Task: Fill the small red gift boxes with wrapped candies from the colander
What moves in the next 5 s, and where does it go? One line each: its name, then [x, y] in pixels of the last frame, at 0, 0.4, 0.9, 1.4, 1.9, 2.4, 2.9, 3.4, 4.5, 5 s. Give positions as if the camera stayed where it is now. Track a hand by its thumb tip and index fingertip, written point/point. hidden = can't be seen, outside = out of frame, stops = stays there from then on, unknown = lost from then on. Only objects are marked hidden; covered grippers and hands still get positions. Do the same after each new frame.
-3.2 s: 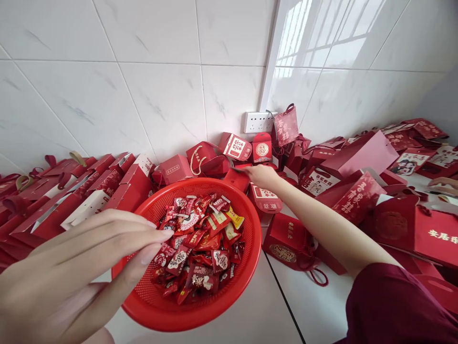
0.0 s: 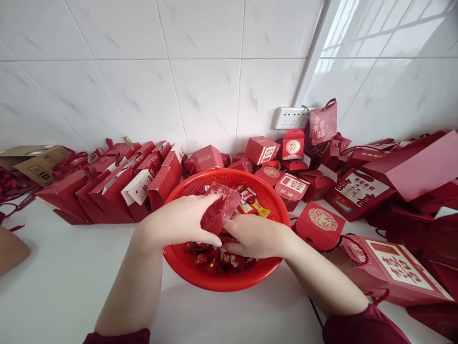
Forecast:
small red floral gift box: [220, 210] [219, 201] [216, 194] [206, 190] [211, 187] [209, 196] [207, 195] [211, 198] [223, 203] [219, 201]
red candy with white lettering and checkered edge: hidden hidden hidden hidden hidden hidden [232, 191] [231, 194] [220, 189] hidden
left hand: [220, 236]/[225, 199] [207, 191]/[200, 204] [196, 182]/[205, 186] [198, 194]/[201, 180] [190, 190]/[207, 180] [191, 195]/[211, 184] [192, 191]/[208, 182] [201, 197]/[217, 187] [215, 204]/[233, 186] [209, 201]/[225, 187]
right hand: [224, 250]/[219, 237] [228, 253]/[209, 226] [225, 239]/[206, 207] [250, 205]/[235, 182] [257, 196]/[251, 200] [251, 196]/[247, 202] [244, 192]/[240, 185] [242, 192]/[231, 185] [246, 191]/[228, 191] [240, 190]/[228, 193]

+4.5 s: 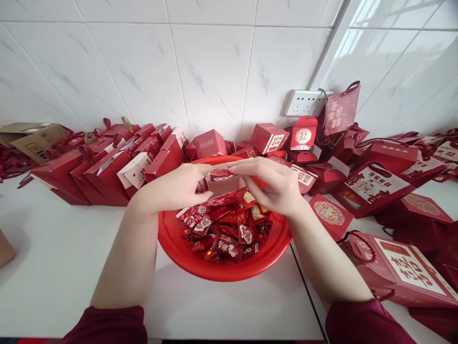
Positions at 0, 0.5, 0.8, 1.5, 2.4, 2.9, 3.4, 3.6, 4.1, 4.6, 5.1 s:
small red floral gift box: [222, 187] [218, 186] [209, 161] [206, 162] [212, 166] [209, 164] [212, 163] [211, 163] [215, 169] [213, 172] [217, 169]
left hand: [214, 190]/[235, 172] [207, 187]/[226, 173] [191, 171]/[204, 151] [186, 170]/[202, 153] [195, 172]/[209, 155] [192, 171]/[205, 155] [193, 169]/[205, 155] [195, 168]/[205, 155] [196, 171]/[208, 161] [194, 173]/[209, 163] [191, 171]/[211, 164]
right hand: [249, 178]/[229, 176] [242, 177]/[229, 180] [261, 161]/[249, 159] [257, 209]/[243, 193] [251, 197]/[248, 196] [252, 199]/[230, 177] [249, 215]/[254, 224] [254, 214]/[234, 205] [256, 223]/[254, 231] [251, 232]/[242, 229] [262, 240]/[236, 224]

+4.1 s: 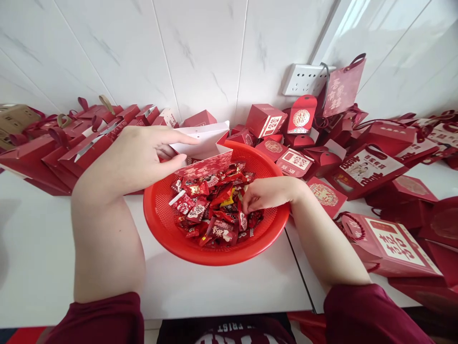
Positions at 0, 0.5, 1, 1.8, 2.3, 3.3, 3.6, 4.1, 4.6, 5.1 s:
small red floral gift box: [205, 152] [202, 155] [205, 151] [202, 148] [215, 155] [226, 165] [220, 164] [207, 165] [190, 163] [191, 181]
red candy with white lettering and checkered edge: hidden hidden [201, 157] [197, 152] [206, 161] [214, 166] [210, 166] [197, 172] hidden hidden
red candy with yellow label: hidden hidden hidden hidden hidden hidden hidden hidden [234, 182] [218, 151]
left hand: [183, 154]/[197, 143] [181, 157]/[198, 146] [176, 153]/[199, 145] [174, 155]/[202, 142] [186, 158]/[211, 146] [199, 169]/[225, 151] [195, 168]/[223, 152] [186, 172]/[211, 158] [177, 151]/[185, 144] [223, 163]/[218, 162]
right hand: [250, 208]/[248, 217] [245, 217]/[236, 215] [256, 225]/[230, 210] [253, 185]/[231, 174] [259, 180]/[247, 176] [261, 209]/[252, 214] [257, 213]/[245, 211] [251, 219]/[247, 214] [246, 179]/[242, 175] [229, 161]/[222, 141]

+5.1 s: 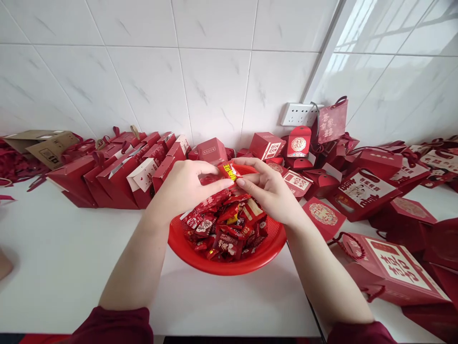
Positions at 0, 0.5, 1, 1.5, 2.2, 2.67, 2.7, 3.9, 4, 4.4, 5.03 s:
small red floral gift box: [211, 194] [209, 198] [209, 198] [209, 198] [209, 198] [209, 198] [209, 198] [216, 192] [213, 189] [205, 183] [213, 186]
red candy with yellow label: [230, 172] [231, 185] [226, 180] [229, 176] [228, 180] [232, 172] [233, 172] hidden hidden hidden hidden
left hand: [233, 182]/[229, 180] [228, 188]/[224, 189] [226, 175]/[223, 186] [236, 181]/[237, 181] [237, 192]/[233, 187] [203, 166]/[206, 166] [201, 166]/[205, 167] [211, 184]/[201, 194] [202, 182]/[195, 191] [196, 173]/[186, 180] [209, 174]/[192, 190]
right hand: [239, 180]/[232, 164] [234, 181]/[234, 182] [235, 179]/[236, 182] [238, 179]/[241, 184] [236, 182]/[243, 187] [238, 175]/[246, 179] [239, 175]/[247, 178] [241, 190]/[227, 191] [246, 185]/[233, 185] [255, 219]/[258, 224] [257, 205]/[244, 206]

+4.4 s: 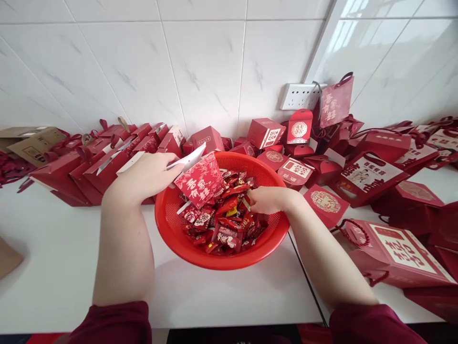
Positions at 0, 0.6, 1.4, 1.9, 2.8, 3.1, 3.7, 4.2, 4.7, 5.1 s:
small red floral gift box: [198, 176] [207, 178] [209, 179] [215, 190] [208, 180] [209, 181] [216, 188] [203, 190] stops
orange-red wrapped candy: hidden hidden hidden hidden [243, 224] [242, 189] [248, 181] [243, 179] [235, 183] [242, 185]
left hand: [187, 165]/[178, 173] [201, 165]/[185, 183] [206, 165]/[199, 179] [212, 201]/[210, 179] [201, 169]/[195, 161] [224, 176]/[229, 166] [237, 194]/[238, 177] [251, 189]/[241, 185] [225, 185]/[218, 197] [237, 191]/[230, 199]
right hand: [254, 210]/[257, 216] [255, 195]/[242, 197] [255, 208]/[247, 214] [252, 221]/[247, 228] [253, 234]/[244, 230] [242, 198]/[233, 194] [250, 193]/[247, 182] [249, 180]/[241, 178] [240, 192]/[241, 174] [241, 188]/[248, 199]

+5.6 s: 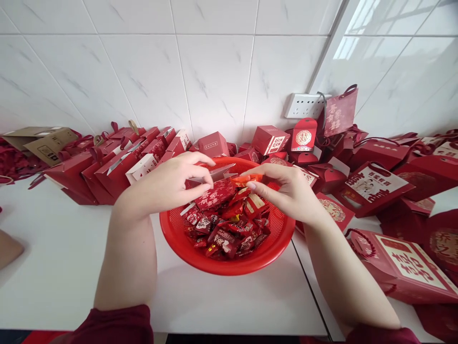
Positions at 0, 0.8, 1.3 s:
orange-red wrapped candy: [247, 179] [239, 191] hidden
left hand: [211, 185]/[209, 192] [215, 208]/[233, 181] [202, 175]/[223, 171]
right hand: [248, 185]/[243, 181] [248, 205]/[240, 201] [241, 194]/[224, 175]

